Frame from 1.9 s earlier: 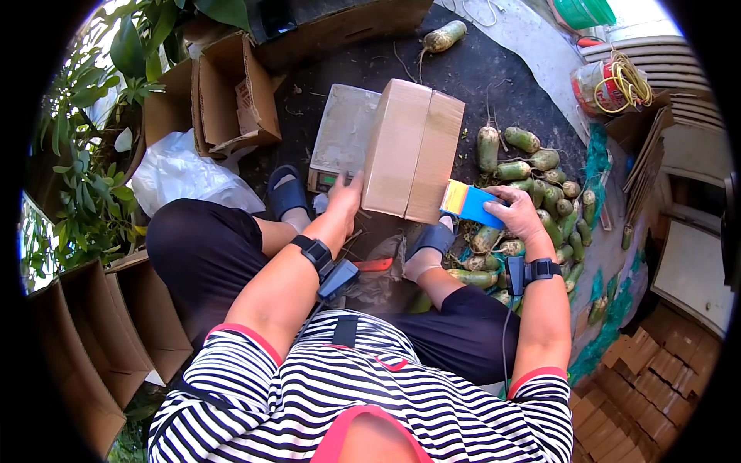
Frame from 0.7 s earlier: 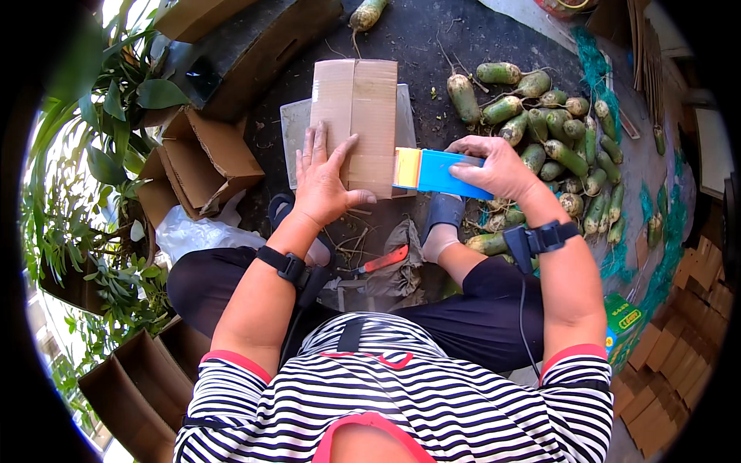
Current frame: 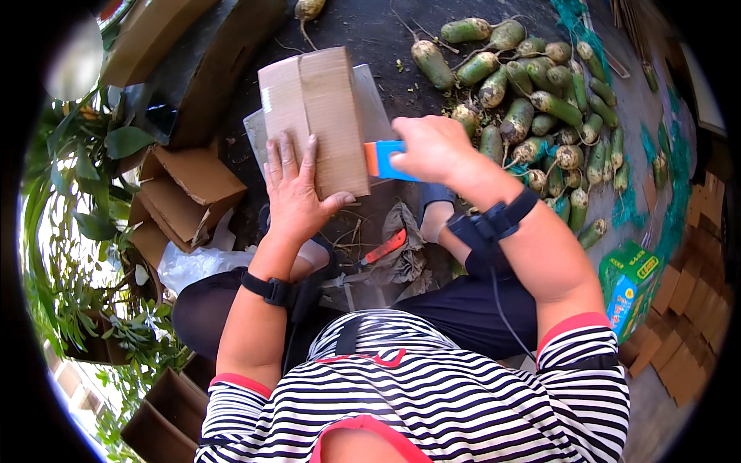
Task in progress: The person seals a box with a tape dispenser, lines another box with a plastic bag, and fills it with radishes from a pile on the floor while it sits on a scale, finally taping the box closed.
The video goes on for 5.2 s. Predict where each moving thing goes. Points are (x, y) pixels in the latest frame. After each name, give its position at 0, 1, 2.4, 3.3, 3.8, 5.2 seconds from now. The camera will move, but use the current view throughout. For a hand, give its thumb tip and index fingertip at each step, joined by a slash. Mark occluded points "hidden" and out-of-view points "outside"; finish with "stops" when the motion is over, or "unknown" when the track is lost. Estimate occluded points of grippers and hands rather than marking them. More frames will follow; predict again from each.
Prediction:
closed taped cardboard box: (315, 125) (316, 121) (347, 133) (338, 136) stops
blue and orange tape dispenser: (391, 160) (407, 186) (431, 182) (376, 236) (366, 151) (303, 149)
left hand: (345, 197)/(311, 136) (351, 184)/(312, 144) (278, 147)/(285, 151) (310, 210)/(333, 218) (231, 179)/(236, 179) (306, 156)/(300, 156)
right hand: (399, 155)/(406, 141) (389, 194)/(386, 157) (418, 174)/(437, 154) (395, 233)/(388, 202) (370, 147)/(380, 119) (296, 141)/(310, 116)

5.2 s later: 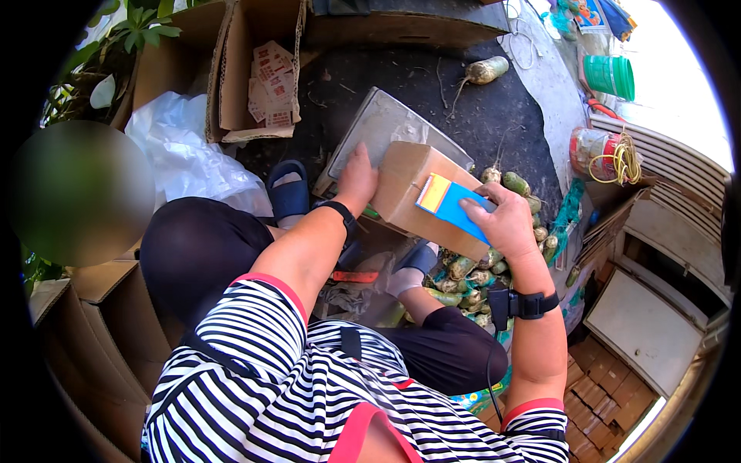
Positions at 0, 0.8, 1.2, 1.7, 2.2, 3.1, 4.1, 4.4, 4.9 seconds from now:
closed taped cardboard box: (431, 197) (447, 204) (443, 204) (457, 214) (461, 213) (499, 234) (498, 236) (471, 217) (451, 206)
blue and orange tape dispenser: (454, 205) (458, 207) (511, 247) (501, 241) (507, 244) (477, 229) (412, 270) stops
left hand: (375, 163)/(367, 156) (430, 152)/(418, 133) (418, 151)/(413, 129) (426, 157)/(436, 128) (471, 194)/(483, 174) (472, 203)/(485, 182) (473, 202)/(485, 180) (473, 203)/(487, 182) (470, 213)/(491, 192)
right hand: (466, 204)/(478, 194) (459, 201)/(472, 191) (519, 249)/(525, 236) (506, 241)/(510, 230) (512, 246)/(514, 232) (463, 213)/(458, 212) (482, 206)/(486, 197) (457, 184)/(463, 178) (453, 193)/(454, 187)

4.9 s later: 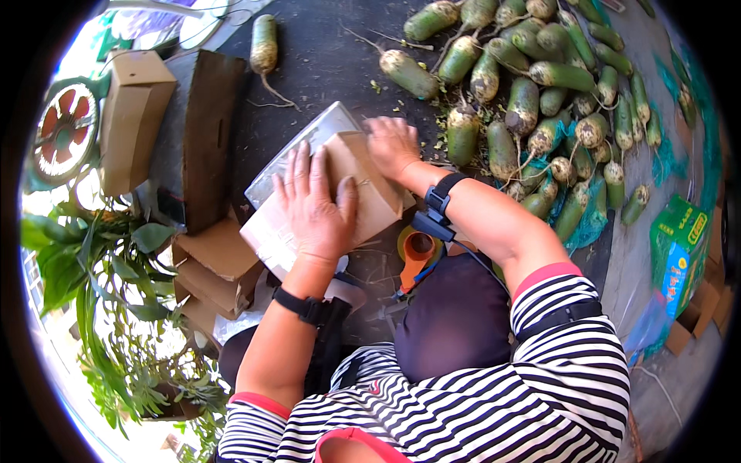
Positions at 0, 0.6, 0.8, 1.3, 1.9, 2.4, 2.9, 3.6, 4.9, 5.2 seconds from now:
closed taped cardboard box: (324, 203) (317, 202) (313, 200) (529, 287) (557, 344) hidden hidden hidden hidden hidden
open cardboard box: outside outside outside outside outside outside outside outside (273, 208) (282, 209)
left hand: (343, 181)/(318, 147) (272, 235)/(266, 228) (259, 233)/(278, 220) (482, 336)/(490, 265) (542, 380)/(556, 357) (475, 429)/(484, 421) (342, 414)/(347, 405) (295, 426)/(288, 420) (260, 361)/(259, 354) (291, 336)/(295, 330)
right hand: (379, 136)/(377, 128) (349, 177)/(362, 140) (338, 174)/(353, 150) (540, 301)/(558, 261) (554, 344)/(565, 347) (546, 322)/(553, 315) (571, 110)/(570, 89) outside (231, 163)/(224, 154) (258, 160)/(241, 150)

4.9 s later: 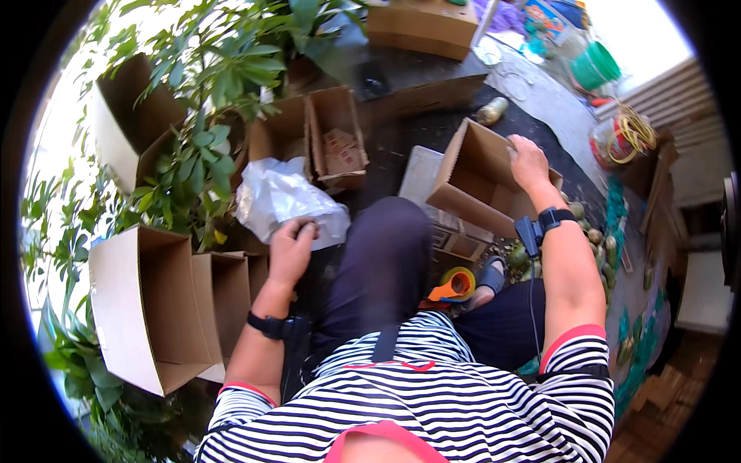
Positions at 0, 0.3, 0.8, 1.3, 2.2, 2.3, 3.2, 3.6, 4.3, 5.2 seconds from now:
open cardboard box: (492, 179) (464, 182) (477, 185) stops
translucent white plastic bag: (292, 203) (294, 206) (290, 206) (303, 186) (483, 193) (482, 194) (459, 274) (458, 291) (468, 295) (473, 283)
left hand: (312, 227)/(315, 222) (327, 246)/(324, 248) (297, 204)/(301, 207) (327, 190)/(319, 174) (383, 174)/(388, 175) (401, 165)/(406, 173) (504, 270)/(507, 264) (468, 288)/(482, 273) (469, 275)/(461, 268) (485, 262)/(479, 265)
right hand: (511, 147)/(511, 141) (499, 158)/(496, 144) (371, 186)/(368, 177) (331, 164)/(328, 158) (580, 137)/(574, 130) (586, 145)/(581, 139) (507, 274)/(508, 240) (487, 286)/(480, 250) (476, 273)/(476, 269) (476, 277)/(481, 275)

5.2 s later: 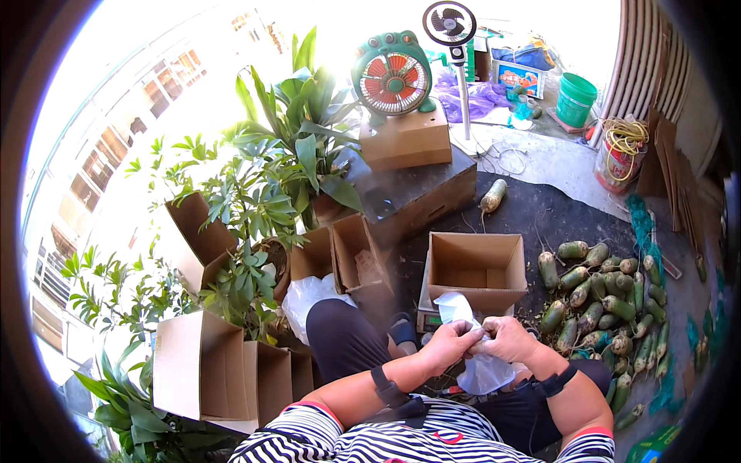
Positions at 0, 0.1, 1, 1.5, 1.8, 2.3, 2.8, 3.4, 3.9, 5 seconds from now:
translucent white plastic bag: (477, 353) (478, 354) (516, 306) (485, 339) (480, 336) (473, 268) (452, 276) (449, 274) (449, 272) (469, 269)
left hand: (481, 331)/(481, 336) (479, 331)/(479, 335) (427, 330)/(413, 310) (455, 294)/(462, 291) (475, 361)/(495, 343) (423, 228)/(425, 217) (416, 245)/(426, 238) (424, 247)/(426, 245) (426, 243)/(426, 242) (427, 236)/(429, 241)
right hand: (474, 346)/(481, 344) (474, 342)/(481, 343) (607, 250)/(596, 261) (565, 294)/(572, 294) (467, 354)/(469, 341) (478, 248)/(490, 233) (451, 282)/(451, 271) (443, 288)/(444, 287) (497, 287)/(504, 287) (543, 246)/(542, 244)

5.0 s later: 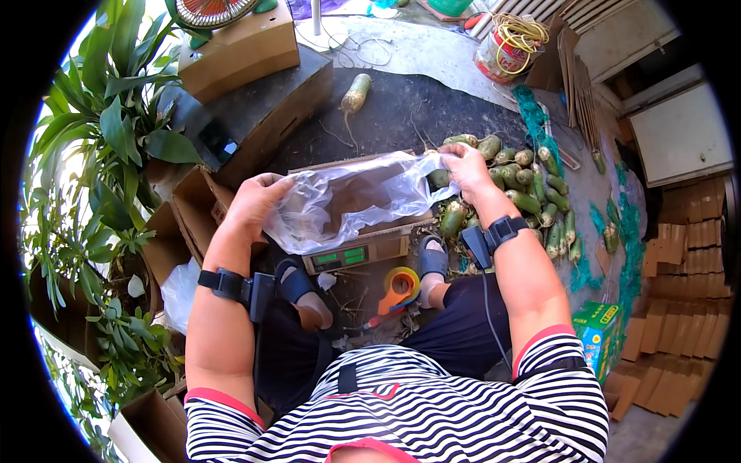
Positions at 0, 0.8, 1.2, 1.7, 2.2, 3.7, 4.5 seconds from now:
open cardboard box: (357, 203) (357, 203) (359, 203) (355, 200) (344, 201) (307, 223) (301, 206)
translucent white plastic bag: (353, 203) (365, 187) (357, 193) (362, 194) (350, 193) (297, 224) (298, 203)
long green radish: (523, 201) (523, 201) (523, 201) (523, 201) (523, 201) (519, 211) (528, 242)
left hand: (290, 178)/(293, 182) (303, 187)/(289, 161) (321, 245)/(315, 231) (291, 230)/(292, 230) (286, 187)/(282, 183) (260, 215)/(253, 213) (259, 201)/(257, 205)
right hand: (442, 157)/(439, 153) (440, 162)/(438, 137) (432, 208)/(426, 198) (422, 205)/(426, 204) (487, 220)/(482, 215) (525, 206)/(523, 211) (530, 256)/(538, 236)

